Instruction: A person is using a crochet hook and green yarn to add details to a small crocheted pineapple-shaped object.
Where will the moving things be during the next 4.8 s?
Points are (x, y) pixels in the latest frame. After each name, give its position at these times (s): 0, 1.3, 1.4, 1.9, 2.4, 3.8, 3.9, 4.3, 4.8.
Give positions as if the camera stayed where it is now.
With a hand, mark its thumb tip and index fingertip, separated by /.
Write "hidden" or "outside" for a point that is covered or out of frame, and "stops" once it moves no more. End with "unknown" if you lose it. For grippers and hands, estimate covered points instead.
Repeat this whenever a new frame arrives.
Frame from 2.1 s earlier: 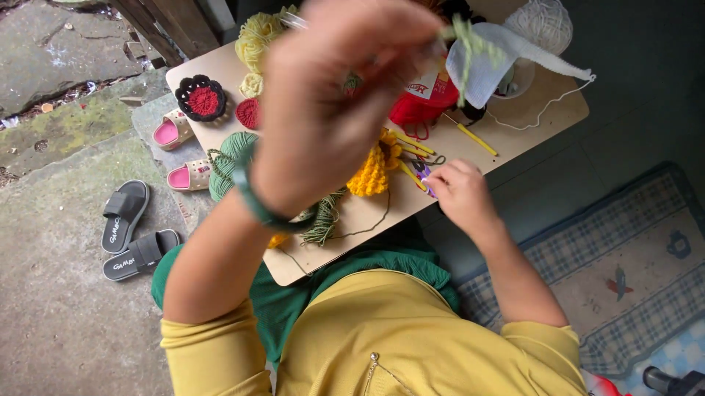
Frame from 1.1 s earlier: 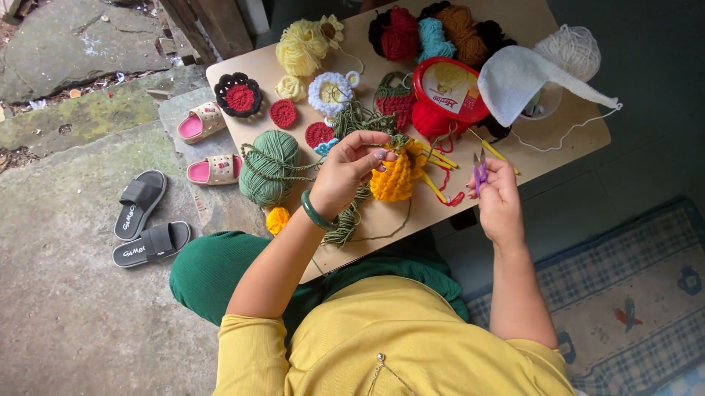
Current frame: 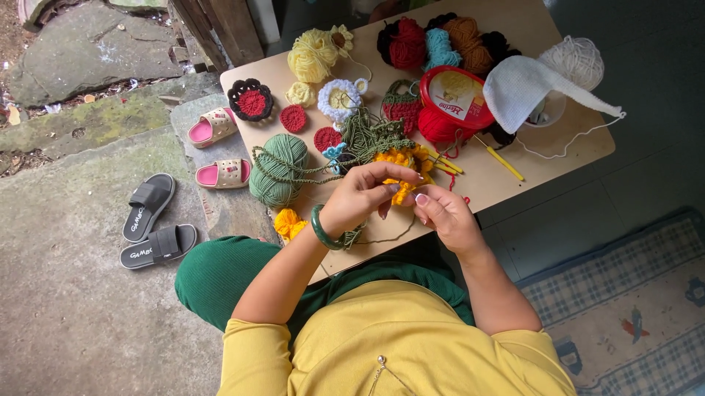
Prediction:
crocheted pineapple: (397, 176) (397, 176) (397, 176) (397, 176) (402, 175) (380, 177) (377, 175) (370, 189) (367, 187)
left hand: (398, 188)/(416, 171) (412, 212)/(434, 183) (413, 213)/(433, 183) (322, 154)/(339, 138) (405, 195)/(412, 172) (363, 162)/(363, 155) (366, 162)/(365, 155) (366, 165)/(363, 162) (368, 158)/(366, 157)
right hand: (419, 191)/(411, 211) (417, 200)/(419, 212) (418, 200)/(422, 215) (469, 175)/(482, 169) (417, 192)/(405, 175) (396, 130)/(388, 111) (392, 133)/(383, 109) (388, 142)/(375, 112) (375, 145)/(364, 104)

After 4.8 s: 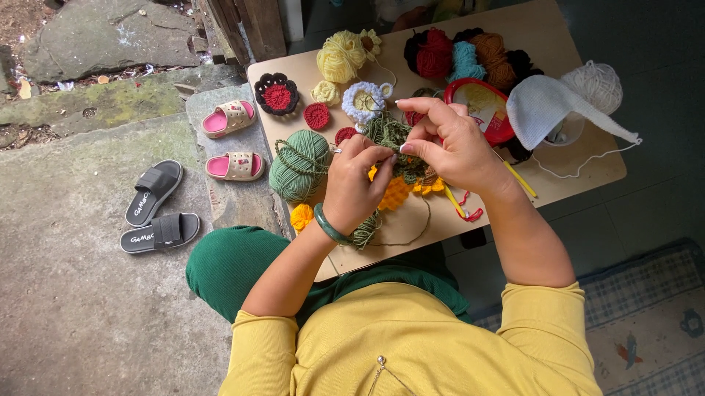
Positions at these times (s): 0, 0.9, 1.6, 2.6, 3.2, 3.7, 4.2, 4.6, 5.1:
crocheted pineapple: (399, 185) (392, 191) (392, 185) (386, 189) (381, 198) (386, 200) (387, 198) (387, 198) (394, 186)
left hand: (392, 159)/(390, 158) (399, 165)/(393, 160) (395, 168)/(388, 166) (393, 178)/(392, 132) (375, 168)/(383, 153) (391, 183)/(395, 156) (392, 184)/(393, 164) (385, 186)/(386, 168) (389, 183)/(403, 164)
right hand: (402, 146)/(396, 105) (409, 148)/(414, 148) (407, 163)/(403, 161) (410, 167)/(410, 167) (417, 183)/(418, 183) (405, 188)/(412, 167) (412, 185)/(416, 158) (405, 172)/(392, 151) (410, 183)/(411, 190)

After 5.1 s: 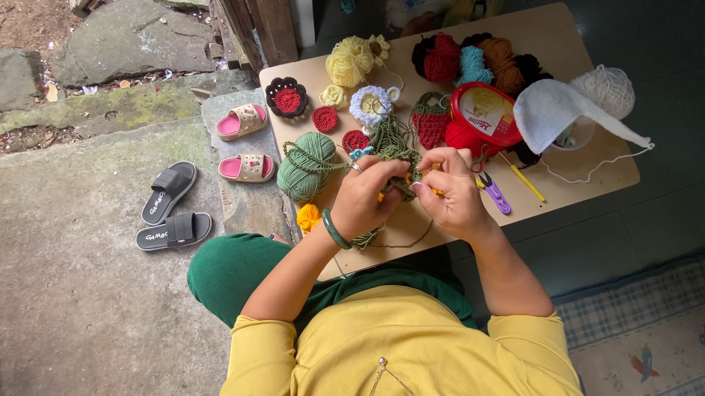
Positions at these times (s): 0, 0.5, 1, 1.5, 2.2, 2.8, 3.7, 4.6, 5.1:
crocheted pineapple: (399, 187) (378, 163) (409, 185) (391, 207) (393, 206) (388, 198) (383, 186) (401, 188) (401, 187)
yellow-handled crochet hook: hidden hidden hidden hidden hidden (460, 204) (492, 183) (419, 182) (431, 187)
left hand: (395, 185)/(408, 166) (405, 192)/(415, 182) (401, 188)/(410, 185) (398, 195)/(403, 175) (404, 190)/(405, 176) (397, 174)/(395, 170) (368, 145)/(367, 151) (387, 155)/(384, 165) (381, 153)/(381, 163)
right hand: (415, 185)/(416, 192) (418, 185)/(413, 182) (418, 180)/(417, 181) (413, 183)/(416, 183) (420, 172)/(422, 168) (467, 183)/(467, 181) (507, 201)/(507, 189) (423, 192)/(420, 173) (431, 195)/(430, 178)

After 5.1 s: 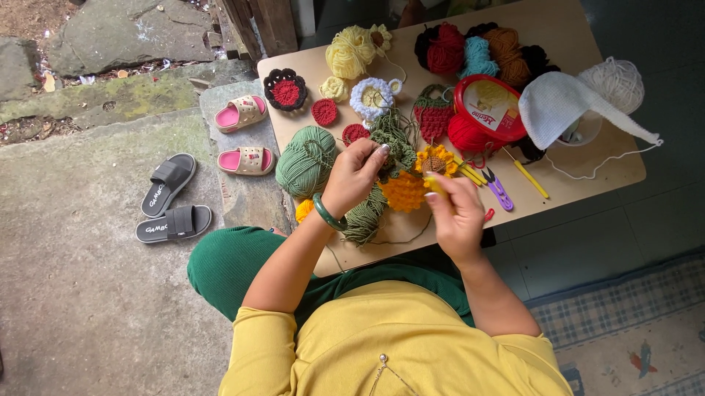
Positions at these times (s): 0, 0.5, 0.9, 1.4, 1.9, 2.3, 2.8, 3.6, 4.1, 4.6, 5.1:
crocheted pineapple: (402, 183) (404, 192) (401, 195) (398, 198) (398, 200) (403, 210) (403, 214) (400, 206) (400, 203) (400, 203) (401, 208)
yellow-handled crochet hook: (432, 183) (439, 172) (465, 186) (453, 185) (448, 154) (433, 163) (427, 178) (468, 145) (432, 179) (422, 184) (429, 187)
left hand: (382, 148)/(382, 157) (394, 164)/(395, 169) (391, 186)/(384, 171) (383, 170)/(389, 171) (390, 181)/(392, 168) (396, 192)/(398, 181) (400, 197)/(405, 186) (394, 185)/(393, 174) (386, 183)/(388, 172) (389, 184)/(389, 172) (390, 190)/(392, 180)
right hand: (432, 191)/(432, 174) (414, 167)/(417, 161) (441, 176)/(437, 183) (429, 174)/(428, 179) (453, 168)/(444, 163) (447, 152)/(445, 157) (427, 171)/(434, 166) (474, 148)/(483, 139) (445, 182)/(445, 173) (433, 192)/(431, 181) (460, 185)/(438, 184)

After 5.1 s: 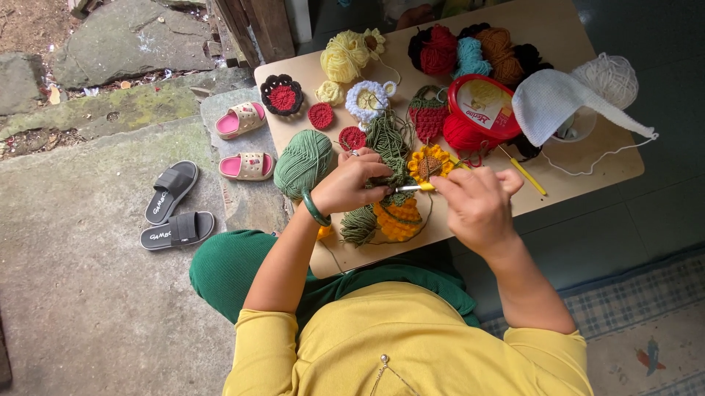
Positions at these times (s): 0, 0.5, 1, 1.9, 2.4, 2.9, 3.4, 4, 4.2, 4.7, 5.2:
yellow-handled crochet hook: (424, 187) (426, 183) (420, 186) (433, 212) (453, 197) (450, 211) (450, 205) (447, 158) (452, 162) (434, 176) (432, 179)
left hand: (387, 191)/(389, 181) (388, 181)/(389, 172) (393, 195)/(395, 182) (395, 183)/(396, 170) (376, 186)/(385, 174) (391, 190)/(386, 182) (399, 202)/(399, 185) (396, 194)/(404, 183) stops
right hand: (454, 184)/(433, 183) (443, 190)/(436, 183) (451, 190)/(428, 185) (406, 203)/(417, 176) (420, 172)/(419, 177) (416, 192)/(416, 193) (415, 184)/(416, 186) (457, 159)/(462, 158) (461, 159)/(467, 158) (444, 170)/(450, 170) (442, 174)/(450, 173)

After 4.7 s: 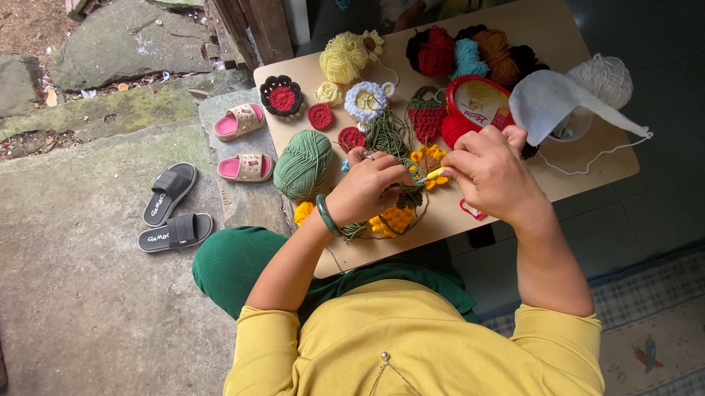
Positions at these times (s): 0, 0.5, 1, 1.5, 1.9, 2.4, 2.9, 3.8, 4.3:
crocheted pineapple: (395, 212) (396, 212) (397, 210) (395, 208) (393, 209) (391, 203) (395, 199) (398, 197) (392, 209)
yellow-handled crochet hook: (434, 174) (432, 177) (457, 153) (443, 177) (428, 181) (422, 186) (419, 183) (465, 191) (425, 188)
left hand: (400, 194)/(405, 186) (399, 192)/(405, 184) (398, 190)/(403, 181) (396, 185)/(402, 176) (394, 191)/(399, 180) (388, 177)/(387, 167) (389, 175)/(386, 165) (393, 172)/(396, 170) (390, 200)/(393, 186)
right hand: (443, 168)/(449, 168) (441, 172)/(450, 171) (473, 156)/(473, 151) (417, 175)/(417, 168) (409, 174)/(412, 172) (432, 194)/(433, 186) (430, 193)/(432, 186) (437, 191)/(437, 173) (406, 178)/(407, 174)

